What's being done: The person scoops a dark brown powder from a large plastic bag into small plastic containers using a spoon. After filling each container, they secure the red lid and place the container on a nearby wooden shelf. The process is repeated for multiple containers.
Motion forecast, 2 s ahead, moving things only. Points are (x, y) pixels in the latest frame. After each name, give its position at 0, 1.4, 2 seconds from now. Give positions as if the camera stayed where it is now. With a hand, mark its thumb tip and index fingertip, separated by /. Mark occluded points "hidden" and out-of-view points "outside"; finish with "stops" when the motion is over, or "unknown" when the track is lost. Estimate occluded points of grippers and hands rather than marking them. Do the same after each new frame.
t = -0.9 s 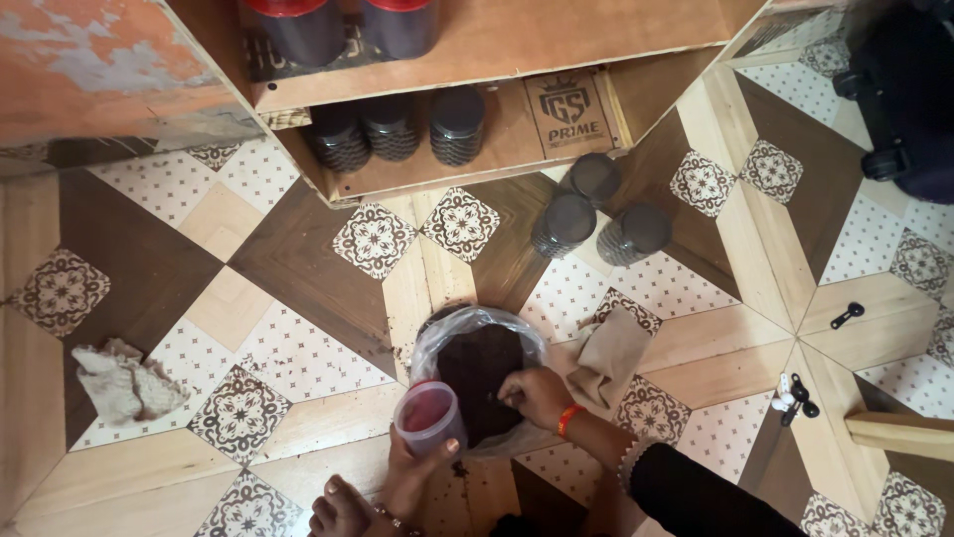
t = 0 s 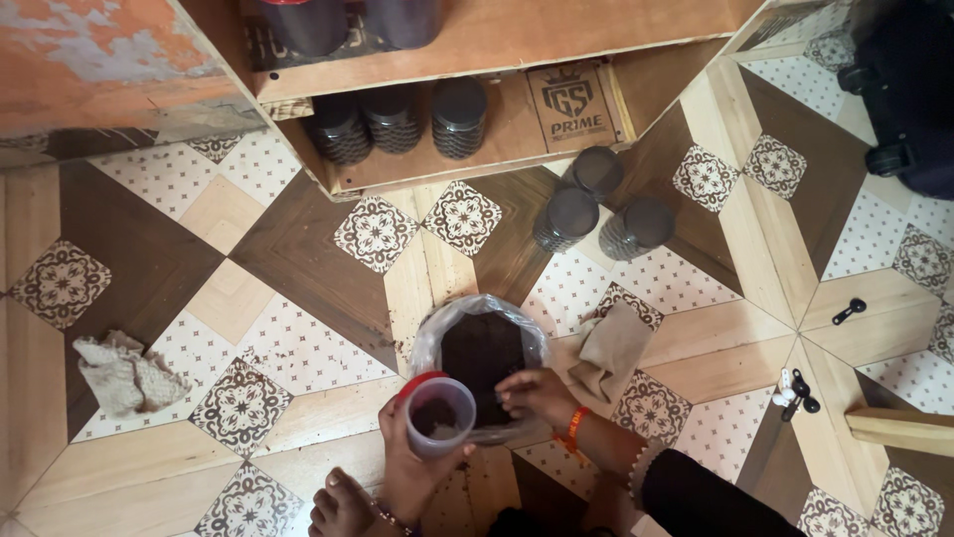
small clear plastic container: (440, 416) (424, 418) (426, 401)
small spoon: (499, 398) (489, 372) (499, 398)
left hand: (469, 448)/(422, 390) (454, 443)/(404, 397) (450, 421)/(422, 382)
right hand: (505, 395)/(500, 389) (508, 367)/(504, 364) (502, 404)/(497, 398)

